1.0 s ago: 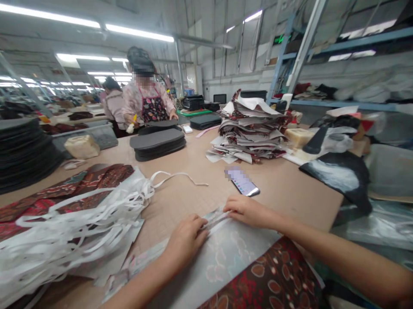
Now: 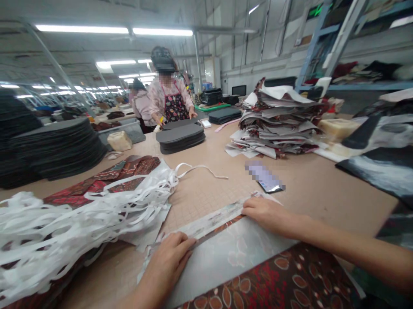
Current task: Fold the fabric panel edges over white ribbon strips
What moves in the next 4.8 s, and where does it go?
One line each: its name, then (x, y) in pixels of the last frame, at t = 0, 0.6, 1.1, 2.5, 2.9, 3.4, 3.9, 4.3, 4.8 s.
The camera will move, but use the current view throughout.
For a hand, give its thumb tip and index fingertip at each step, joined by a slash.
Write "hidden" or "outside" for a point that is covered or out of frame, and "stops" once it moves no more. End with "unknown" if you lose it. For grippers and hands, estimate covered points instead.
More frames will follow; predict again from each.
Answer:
brown floral fabric panel with white backing: (242, 262) (226, 270) (230, 266) (220, 265) (216, 266) (219, 265) (221, 266) (222, 266) (228, 263)
left hand: (190, 249)/(198, 244) (169, 263)/(174, 261) (161, 278)/(168, 268) (148, 279)/(144, 276) (144, 283)/(146, 277) (148, 279)/(153, 273) (148, 283)/(157, 268) (145, 285)/(157, 268) (144, 285)/(159, 267)

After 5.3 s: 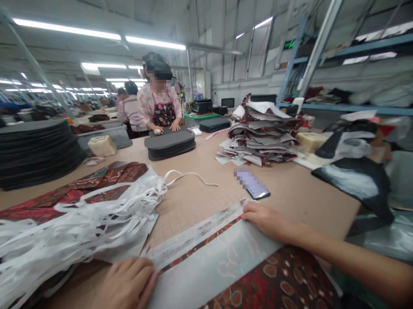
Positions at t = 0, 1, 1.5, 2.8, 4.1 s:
brown floral fabric panel with white backing: (236, 266) (250, 255) (248, 253) hidden hidden
brown floral fabric panel with white backing: hidden hidden hidden (225, 267) (217, 263)
left hand: (168, 268)/(168, 269) (247, 215)/(249, 210) (243, 218)/(244, 218) outside (178, 275)/(188, 259)
right hand: (246, 217)/(242, 222) (251, 205)/(251, 208) (247, 203)/(246, 202) (231, 234)/(229, 234) (164, 246)/(151, 250)

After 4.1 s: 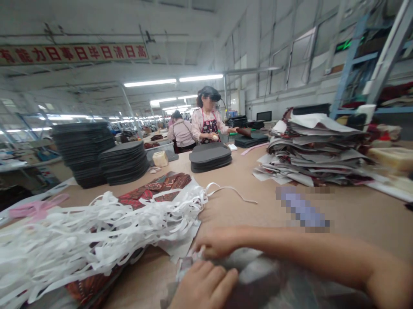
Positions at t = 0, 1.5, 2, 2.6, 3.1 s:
brown floral fabric panel with white backing: (265, 279) (288, 254) (288, 254) (304, 287) (304, 295)
white ribbon strip: hidden (245, 178) (250, 203) (386, 245) outside
left hand: (227, 277)/(233, 267) (228, 183)/(224, 172) (249, 227)/(251, 232) (299, 247)/(289, 231) (284, 214)/(287, 205)
right hand: (207, 250)/(197, 251) (252, 150)/(250, 147) (262, 163)/(266, 156) (406, 142)/(392, 140) (403, 153)/(362, 163)

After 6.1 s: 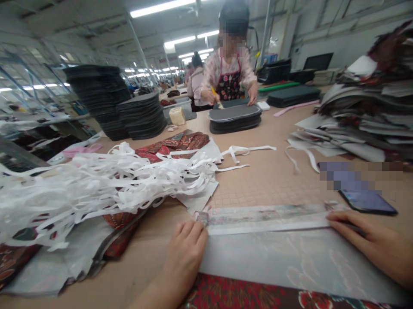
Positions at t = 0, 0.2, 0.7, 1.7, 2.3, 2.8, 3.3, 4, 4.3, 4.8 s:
brown floral fabric panel with white backing: (274, 262) (275, 261) (288, 259) (308, 263) (289, 257) (315, 267) (326, 272) (311, 267) (292, 266) (289, 267)
white ribbon strip: (268, 227) (266, 227) (272, 223) (286, 222) (266, 226) (287, 222) hidden hidden hidden hidden
left hand: (199, 238)/(205, 238) (197, 246)/(214, 234) (245, 243)/(264, 232) (275, 236)/(283, 228) (233, 240)/(241, 236) (268, 226)/(273, 222) (322, 222)/(322, 224) (265, 229)/(275, 230) (243, 229)/(249, 231) (225, 235)/(235, 233)

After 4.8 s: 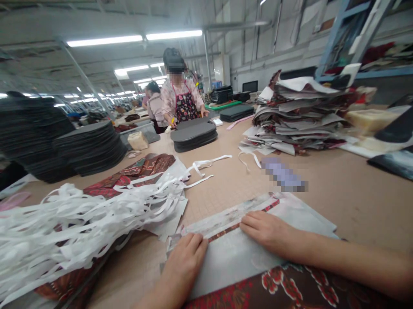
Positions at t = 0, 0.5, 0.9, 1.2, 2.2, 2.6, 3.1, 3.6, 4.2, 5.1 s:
brown floral fabric panel with white backing: (255, 256) (251, 260) (240, 260) (238, 257) (239, 257) (239, 257) (239, 257) (259, 250) (280, 244) (279, 242)
left hand: (200, 250)/(209, 243) (185, 270)/(193, 260) (171, 270)/(177, 266) (171, 268)/(175, 266) (169, 263)/(169, 257) (174, 267)/(178, 260) (172, 267)/(180, 256) unknown
right hand: (248, 233)/(243, 233) (214, 246)/(215, 250) (184, 259)/(183, 262) (182, 255)/(182, 263) (179, 249)/(176, 256) (175, 249)/(177, 252) (176, 247)/(175, 247) (271, 214)/(265, 217) (286, 197)/(279, 199) (277, 193)/(276, 193)

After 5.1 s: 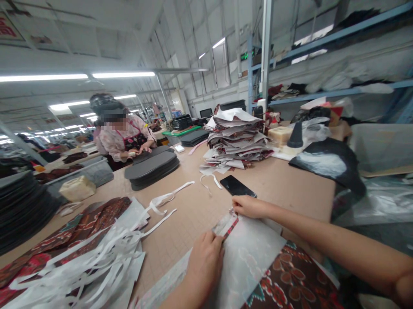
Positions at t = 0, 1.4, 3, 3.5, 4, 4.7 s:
brown floral fabric panel with white backing: hidden (223, 273) outside (210, 307) (215, 297) (234, 273)
white ribbon strip: (214, 176) (214, 190) (209, 262) (210, 261) (205, 264) (215, 247)
left hand: (219, 248)/(224, 246) (170, 306)/(178, 297) outside outside outside (193, 289)/(208, 270)
right hand: (235, 212)/(235, 212) (182, 214)/(181, 216) unknown

